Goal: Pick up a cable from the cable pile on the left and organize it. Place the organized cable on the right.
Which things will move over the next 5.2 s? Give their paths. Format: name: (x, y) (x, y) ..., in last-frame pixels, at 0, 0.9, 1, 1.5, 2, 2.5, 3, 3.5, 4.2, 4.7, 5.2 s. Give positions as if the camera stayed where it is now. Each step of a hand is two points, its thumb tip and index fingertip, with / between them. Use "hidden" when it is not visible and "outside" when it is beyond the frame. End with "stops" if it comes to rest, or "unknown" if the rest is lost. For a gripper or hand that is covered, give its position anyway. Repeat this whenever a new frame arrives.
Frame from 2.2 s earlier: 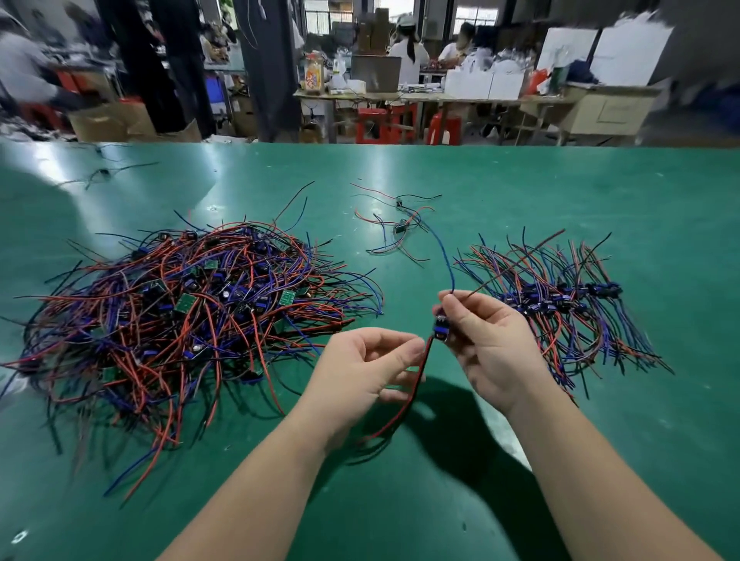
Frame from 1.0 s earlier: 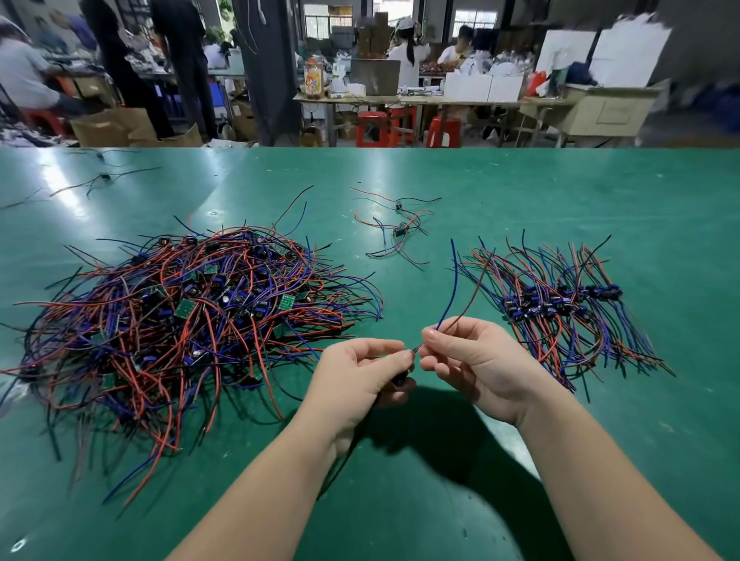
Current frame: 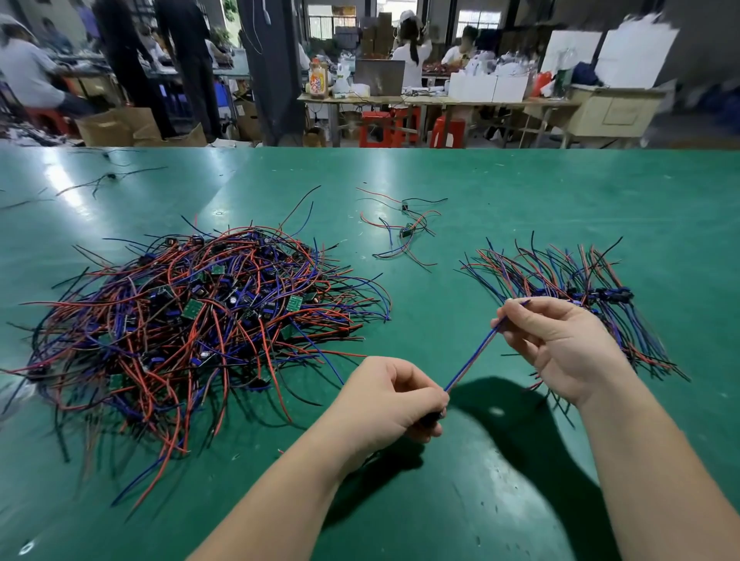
small circuit module with red, blue and black wires: (434, 411) (393, 326) (389, 322) (402, 326) (457, 338) (432, 371) (451, 386) (446, 397) (432, 384) (439, 341) (607, 288)
left hand: (443, 401)/(445, 406) (379, 308)/(398, 304) (373, 307)/(401, 302) (389, 317)/(386, 323) (443, 355)/(449, 355) (439, 353)/(437, 359) (462, 389)/(457, 391) (460, 402)/(448, 401) (441, 382)/(432, 383) (405, 323)/(444, 341) (370, 316)/(398, 328)
right hand: (503, 304)/(507, 305) (414, 374)/(416, 325) (393, 381)/(416, 314) (418, 342)/(411, 325) (461, 320)/(453, 323) (442, 331)/(433, 319) (506, 290)/(498, 286) (529, 289)/(523, 308) (537, 291)/(524, 280) (421, 348)/(424, 329) (600, 285)/(606, 276)

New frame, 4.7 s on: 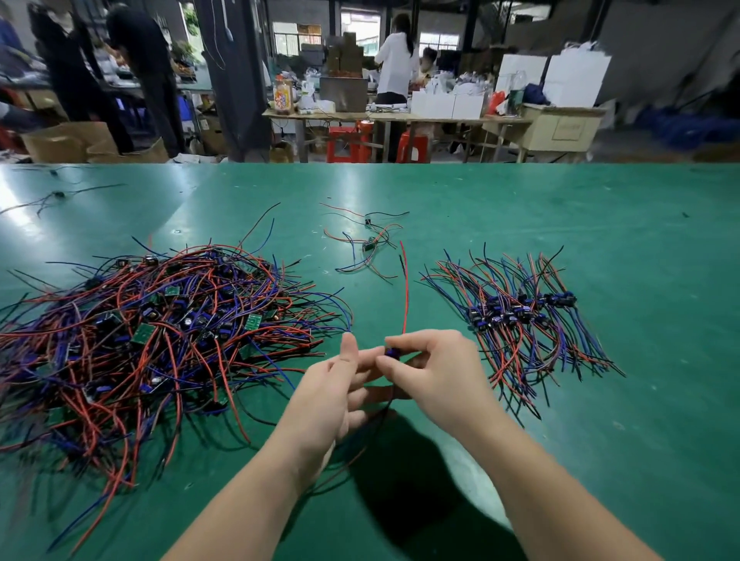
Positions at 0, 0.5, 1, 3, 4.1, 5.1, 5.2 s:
small circuit module with red, blue and black wires: (393, 353) (551, 293) (531, 297) hidden hidden hidden hidden
small circuit module with red, blue and black wires: hidden hidden hidden (226, 286) (328, 365) (370, 401) (373, 410)
left hand: (357, 338)/(398, 352) (325, 332)/(354, 342) (276, 362)/(271, 334) (327, 369)/(323, 361) (333, 327)/(339, 338) (377, 389)/(375, 399) (384, 395)/(381, 405)
right hand: (377, 361)/(380, 342) (545, 291)/(550, 282) (532, 309)/(522, 276) (242, 278)/(236, 283) (348, 383)/(344, 389) (397, 334)/(399, 332) (417, 326)/(422, 324)

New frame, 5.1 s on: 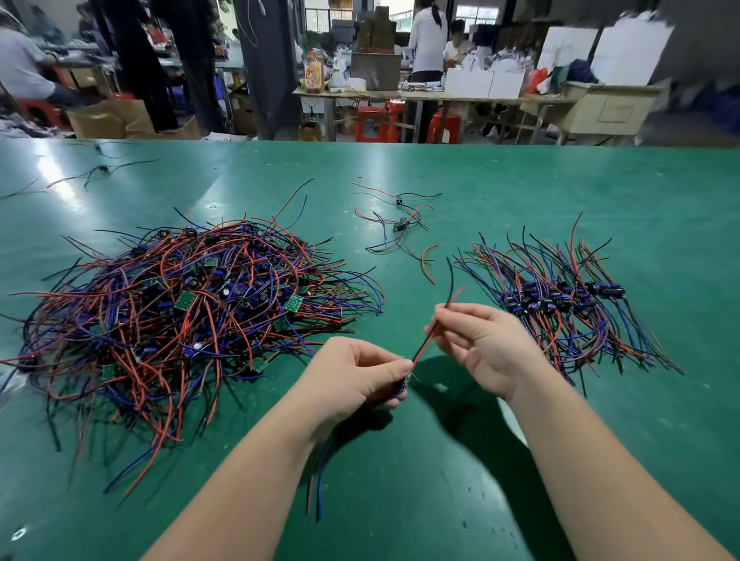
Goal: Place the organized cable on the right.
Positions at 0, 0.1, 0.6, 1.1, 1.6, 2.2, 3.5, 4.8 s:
small circuit module with red, blue and black wires: (404, 379) (406, 388) (406, 393) (395, 334) (418, 315) (416, 364) (412, 399) (553, 263)
left hand: (411, 368)/(409, 377) (419, 374)/(415, 383) (420, 386)/(413, 393) (389, 319)/(415, 315) (420, 336)/(410, 318) (426, 350)/(433, 363) (437, 393)/(430, 406) (366, 307)/(404, 328)
right hand: (432, 315)/(435, 312) (453, 308)/(458, 306) (477, 298)/(479, 299) (442, 318)/(452, 301) (427, 302)/(432, 296) (422, 322)/(415, 318) (482, 288)/(485, 288) (531, 266)/(542, 257)

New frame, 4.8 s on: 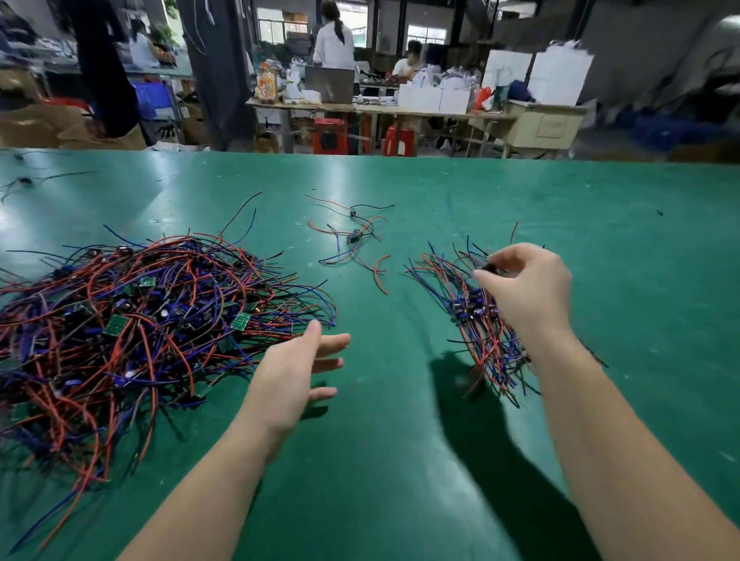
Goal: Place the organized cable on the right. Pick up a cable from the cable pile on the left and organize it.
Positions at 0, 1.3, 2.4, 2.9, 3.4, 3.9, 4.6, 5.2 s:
small circuit module with red, blue and black wires: hidden (256, 337) (370, 323) (370, 323) (354, 340) (384, 354) (368, 349) (395, 376)
small circuit module with red, blue and black wires: hidden hidden (244, 368) (218, 303) stops
left hand: (313, 321)/(352, 340) (259, 344)/(242, 327) (236, 320)/(237, 349) (236, 270)/(184, 263) (370, 343)/(362, 355) (395, 356)/(389, 373) (384, 353)/(383, 368) (411, 382)/(403, 399)
right hand: (471, 273)/(480, 264) (329, 369)/(313, 371) (370, 306)/(366, 310) (371, 305)/(377, 308) (354, 321)/(357, 336) (420, 292)/(415, 293) (381, 317)/(375, 322) (448, 279)/(452, 284)

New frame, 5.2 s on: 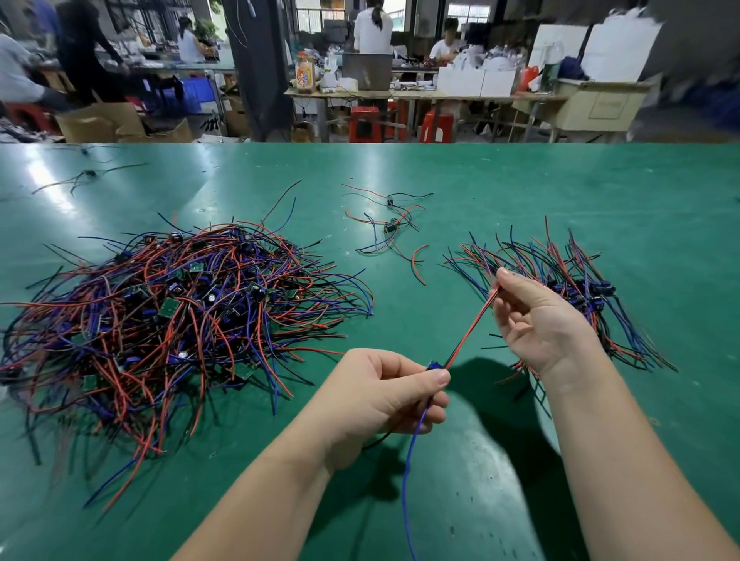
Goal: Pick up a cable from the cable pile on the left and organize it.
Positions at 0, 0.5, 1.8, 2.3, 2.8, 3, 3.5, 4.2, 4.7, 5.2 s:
small circuit module with red, blue and black wires: (435, 370) (378, 310) (443, 401) (441, 398) (497, 280) (611, 249) (585, 284) hidden hidden hidden
small circuit module with red, blue and black wires: (257, 293) (257, 293) (257, 293) (257, 293) (257, 293) (257, 293) (328, 296) (436, 300) (422, 337) (399, 361)
left hand: (454, 378)/(445, 394) (372, 306)/(385, 321) (454, 392)/(442, 407) (449, 389)/(435, 400) (374, 325)/(386, 326) (318, 313)/(324, 292) (278, 342)/(300, 315) (408, 347)/(408, 327) (409, 329)/(408, 366) (393, 343)/(404, 318)
right hand: (493, 271)/(498, 277) (391, 361)/(383, 321) (463, 295)/(468, 292) (493, 268)/(492, 270) (475, 277)/(483, 261) (598, 247)/(606, 241) (575, 284)/(571, 268) (445, 287)/(419, 287) (421, 321)/(402, 289) (390, 347)/(405, 352)

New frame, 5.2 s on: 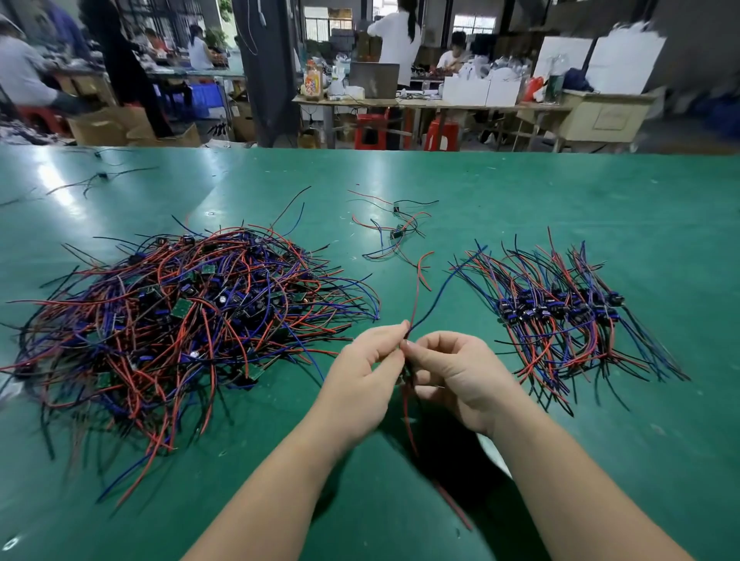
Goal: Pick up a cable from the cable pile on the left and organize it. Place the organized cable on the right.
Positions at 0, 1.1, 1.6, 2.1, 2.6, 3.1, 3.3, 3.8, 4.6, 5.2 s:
small circuit module with red, blue and black wires: (407, 364) (406, 366) (419, 385) (429, 410) (382, 315) (415, 314) (427, 329) (445, 383) (407, 336) (635, 272)
left hand: (401, 347)/(412, 323) (417, 348)/(412, 368) (427, 378)/(427, 389) (440, 403)/(435, 412) (375, 311)/(378, 311) (415, 336)/(399, 325) (393, 313)/(418, 341) (465, 395)/(457, 405) (410, 379)/(418, 332) (381, 369)/(404, 319)
right hand: (399, 350)/(413, 356) (401, 345)/(417, 349) (429, 342)/(434, 343) (497, 297)/(506, 300) (387, 359)/(389, 321) (431, 311)/(423, 304) (436, 318)/(425, 317) (499, 299)/(496, 297) (396, 341)/(398, 346) (626, 278)/(635, 276)

